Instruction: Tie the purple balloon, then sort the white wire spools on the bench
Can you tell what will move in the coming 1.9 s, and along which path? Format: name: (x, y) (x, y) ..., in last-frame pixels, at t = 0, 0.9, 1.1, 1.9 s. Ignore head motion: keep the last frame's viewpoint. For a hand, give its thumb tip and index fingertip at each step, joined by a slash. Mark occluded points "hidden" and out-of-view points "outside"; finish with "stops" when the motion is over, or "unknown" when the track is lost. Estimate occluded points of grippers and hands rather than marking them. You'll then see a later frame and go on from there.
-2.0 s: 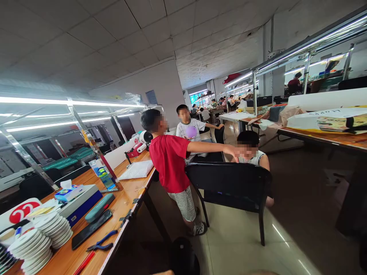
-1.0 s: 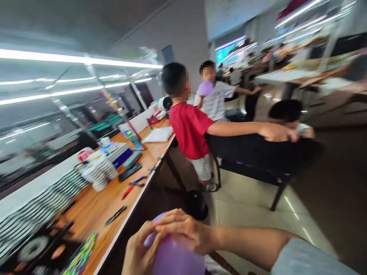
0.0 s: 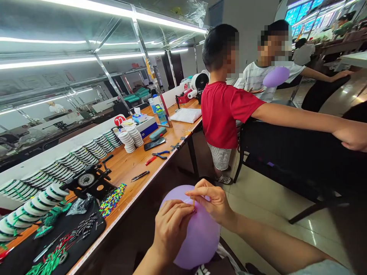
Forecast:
purple balloon: (192, 229) (201, 230) stops
left hand: (190, 210)/(195, 212) (188, 207)/(187, 210) (185, 199)/(174, 210) (191, 203)/(192, 202)
right hand: (193, 198)/(187, 195) (187, 206)/(182, 202) (188, 207)/(185, 209) (190, 199)/(187, 202)

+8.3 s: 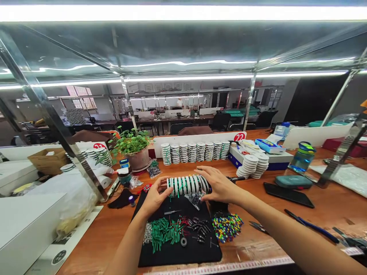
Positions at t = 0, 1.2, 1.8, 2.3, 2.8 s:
left hand: (173, 187)/(170, 179) (164, 188)/(167, 189) (166, 189)/(168, 188) (167, 189)/(168, 189) (163, 188)/(164, 186)
right hand: (201, 198)/(194, 171) (206, 190)/(199, 173) (205, 197)/(197, 172) (207, 190)/(199, 176) (202, 192)/(195, 177)

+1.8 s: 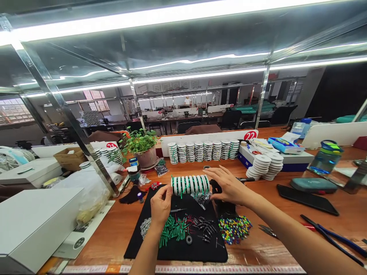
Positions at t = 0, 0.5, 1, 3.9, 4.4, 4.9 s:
stack of white wire spools: (190, 185) (192, 185) (189, 185) (111, 237) stops
small purple stamp: (140, 197) (140, 197) (140, 197) (140, 197) (131, 193) (91, 225)
right hand: (210, 196)/(202, 172) (213, 190)/(205, 175) (207, 191)/(200, 176) (165, 231)/(159, 226) (135, 198)/(133, 195) (98, 227)/(91, 220)

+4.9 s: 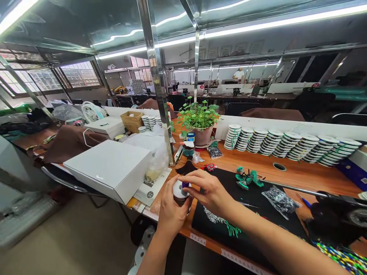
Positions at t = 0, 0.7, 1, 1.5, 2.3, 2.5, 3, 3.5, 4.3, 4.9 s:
stack of white wire spools: (181, 196) (181, 195) (169, 196) (180, 197) (176, 195) (170, 193) (180, 197) (180, 197) (179, 197) (174, 193)
small purple stamp: (185, 187) (201, 173) (185, 189) (205, 179) (196, 186) (184, 189) (201, 187) (197, 185) (200, 188) (194, 196)
left hand: (189, 192)/(180, 177) (188, 193)/(176, 176) (165, 186)/(154, 175) (189, 194)/(178, 175) (179, 191)/(162, 175) (169, 188)/(154, 173) (186, 198)/(172, 175) unknown
right hand: (184, 189)/(177, 180) (201, 174)/(197, 165) (184, 193)/(177, 185) (205, 179)/(202, 170) (193, 188)/(190, 181) (183, 194)/(178, 188) (199, 187)/(196, 179) (195, 184)/(191, 178) (197, 187)/(195, 182) (190, 197)/(187, 191)

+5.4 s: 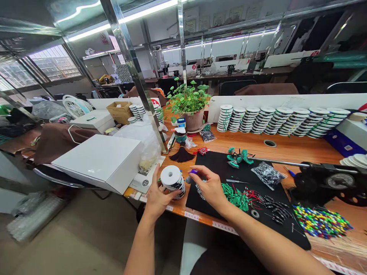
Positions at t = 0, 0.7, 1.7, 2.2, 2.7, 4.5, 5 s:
stack of white wire spools: (173, 183) (158, 176) (162, 179) (173, 183) hidden (216, 127) (337, 103)
small purple stamp: (191, 176) (177, 186) (179, 188) (193, 180) (185, 185) hidden hidden
left hand: (180, 190)/(159, 165) (168, 185)/(160, 178) (171, 189)/(165, 182) (180, 193)/(173, 182) unknown
right hand: (191, 174)/(189, 170) (176, 187)/(173, 184) (178, 188)/(175, 184) (191, 178)/(189, 174) (182, 186)/(180, 183) (254, 119)/(234, 111) outside/(365, 94)

